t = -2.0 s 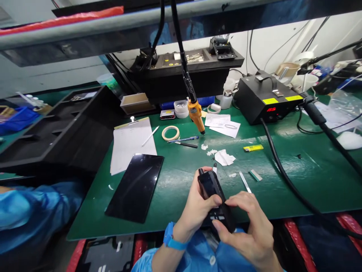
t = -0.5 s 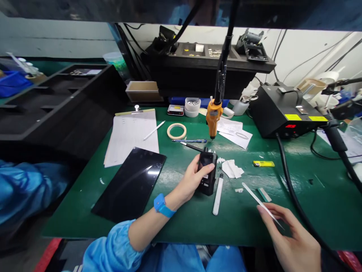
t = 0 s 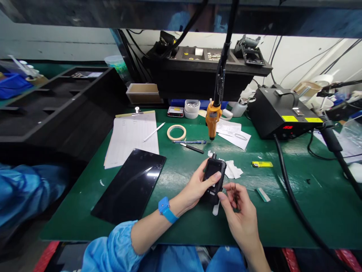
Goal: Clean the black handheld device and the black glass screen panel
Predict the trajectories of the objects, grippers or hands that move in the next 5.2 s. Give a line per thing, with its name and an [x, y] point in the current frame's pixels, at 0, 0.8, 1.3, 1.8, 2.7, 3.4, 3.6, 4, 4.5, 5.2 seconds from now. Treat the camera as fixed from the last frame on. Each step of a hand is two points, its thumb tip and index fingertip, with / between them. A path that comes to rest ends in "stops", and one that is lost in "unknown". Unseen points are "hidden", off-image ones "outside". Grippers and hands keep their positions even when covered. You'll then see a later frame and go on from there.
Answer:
black walkie-talkie: [213, 180] [201, 170] [202, 171] [214, 177] [210, 173] [204, 170] [202, 169] [206, 169] [205, 160] [206, 162]
metal tweezers: [235, 198] [251, 186] [250, 182] [263, 194] [258, 188] hidden hidden hidden hidden hidden
white cleaning cloth: [233, 170] [233, 170] [232, 169] [238, 201] [235, 188] [248, 127] [251, 113] [250, 97] [249, 96] [243, 126]
left hand: [226, 171]/[218, 160] [208, 154]/[205, 164] [207, 155]/[207, 168] [232, 198]/[219, 170] [228, 187]/[215, 167] [219, 177]/[210, 170] [212, 173]/[209, 165] [214, 169]/[209, 167] [219, 171]/[210, 164] [222, 185]/[208, 163]
right hand: [221, 189]/[222, 188] [248, 188]/[244, 183] [245, 180]/[242, 178] [252, 189]/[249, 196] [247, 184]/[247, 192] unknown

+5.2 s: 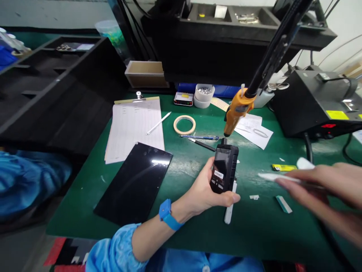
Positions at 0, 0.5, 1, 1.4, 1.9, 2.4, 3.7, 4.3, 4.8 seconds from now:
black walkie-talkie: [224, 169] [228, 173] [227, 172] [226, 171] [230, 173] [234, 178] [238, 183] [230, 174] [234, 181]
metal tweezers: hidden [260, 196] [255, 195] [252, 193] [252, 193] [250, 196] [258, 205] [254, 202] [259, 207]
white cleaning cloth: [272, 122] [261, 187] [262, 186] [262, 186] [268, 186] [269, 189] [273, 193] [275, 196] [278, 197]
left hand: [249, 207]/[227, 170] [251, 208]/[230, 163] [252, 204]/[226, 163] [256, 205]/[227, 166] [259, 216]/[231, 179] [258, 219]/[234, 185] [259, 237]/[241, 188] [259, 221]/[236, 172] [252, 232]/[236, 179]

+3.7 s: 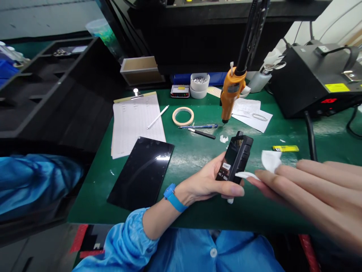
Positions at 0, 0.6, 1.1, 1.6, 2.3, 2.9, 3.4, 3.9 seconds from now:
black walkie-talkie: [235, 160] [228, 154] [232, 160] [235, 164] [237, 165] [223, 156] [223, 154] [220, 156]
metal tweezers: [254, 177] [251, 175] [255, 179] [257, 184] [263, 189] [258, 189] [272, 194] [265, 184]
white cleaning cloth: [268, 163] [270, 166] [273, 167] [259, 172] [267, 176] [249, 179] [260, 187] [259, 174]
left hand: [254, 200]/[239, 166] [256, 190]/[234, 153] [251, 202]/[235, 159] [250, 212]/[244, 167] [252, 214]/[244, 162] [263, 199]/[226, 149] [259, 191]/[223, 147] [252, 171]/[229, 155]
right hand: [281, 202]/[261, 186] [282, 210]/[251, 187] [294, 228]/[263, 191] [259, 182]/[263, 192] [261, 196]/[264, 186] [248, 182]/[244, 188] [259, 185]/[256, 191] [255, 176]/[252, 178]

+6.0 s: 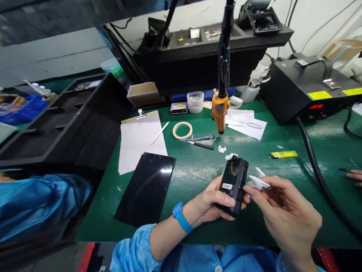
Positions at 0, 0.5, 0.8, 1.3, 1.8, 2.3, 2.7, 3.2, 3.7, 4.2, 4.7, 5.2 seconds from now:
black walkie-talkie: [233, 186] [227, 181] [225, 180] [225, 177] [223, 177] [227, 181] [226, 182] [216, 174] [215, 173] [216, 177] [220, 177] [222, 179]
metal tweezers: [268, 187] [271, 205] [263, 206] [254, 197] [254, 198] [255, 200] [252, 199] [241, 190] [249, 202] [254, 211] [254, 208] [255, 212]
white cleaning cloth: [257, 181] [265, 196] [268, 196] [268, 192] [264, 190] [261, 188] [253, 187] [239, 178] [242, 182] [247, 188] [248, 188] [254, 195]
left hand: [237, 203]/[241, 187] [239, 190]/[233, 181] [238, 183]/[229, 179] [237, 175]/[230, 174] [238, 172]/[230, 169] [235, 173]/[235, 178] [237, 172]/[234, 180] [227, 168]/[221, 165] [233, 173]/[218, 163] [236, 177]/[218, 163] [233, 174]/[226, 171] [237, 179]/[230, 173]
right hand: [244, 181]/[250, 181] [261, 197]/[261, 203] [254, 199]/[261, 203] [250, 193]/[256, 196] unknown

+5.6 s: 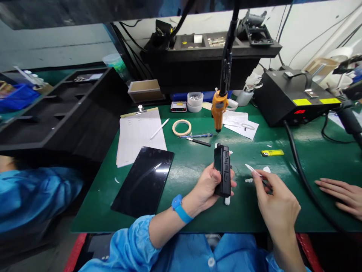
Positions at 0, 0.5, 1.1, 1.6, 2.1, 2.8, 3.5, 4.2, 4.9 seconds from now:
black walkie-talkie: [222, 170] [228, 179] [231, 180] [234, 183] [232, 180] [230, 178] [226, 179] [218, 175] [215, 177]
white cleaning cloth: [259, 171] [254, 164] stops
left hand: [219, 169]/[231, 166] [224, 175]/[239, 169] [231, 185]/[241, 159] [227, 191]/[242, 159] [249, 233]/[241, 160] [239, 227]/[241, 157] [236, 186]/[239, 157] [230, 177]/[224, 165] [215, 171]/[215, 160]
right hand: [254, 173]/[252, 174] [243, 184]/[244, 163] [234, 183]/[233, 164] [235, 189]/[235, 169] [235, 193]/[244, 169] [225, 189]/[226, 169] [225, 185]/[224, 168] [218, 191]/[215, 176] [219, 189]/[219, 173]

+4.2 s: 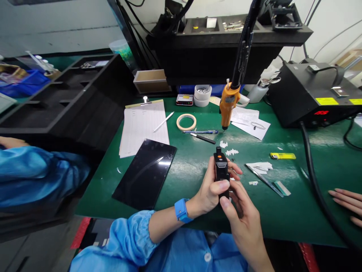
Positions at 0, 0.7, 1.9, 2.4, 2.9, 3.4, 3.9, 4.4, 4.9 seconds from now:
black walkie-talkie: [222, 176] [218, 179] [226, 176] [225, 171] [229, 175] [236, 185] [240, 195] [240, 193] [241, 191]
left hand: [236, 181]/[229, 166] [219, 173]/[219, 160] [249, 209]/[232, 172] [252, 197]/[228, 165] [234, 167]/[231, 160] [252, 208]/[244, 165] [262, 247]/[217, 154] [267, 232]/[223, 167] [249, 228]/[219, 161]
right hand: [220, 193]/[218, 176] [221, 191]/[222, 174] [232, 199]/[228, 170] [232, 191]/[227, 167] [232, 197]/[230, 173] [240, 198]/[251, 172] [243, 213]/[258, 179] [245, 213]/[259, 180] [244, 221]/[256, 177]

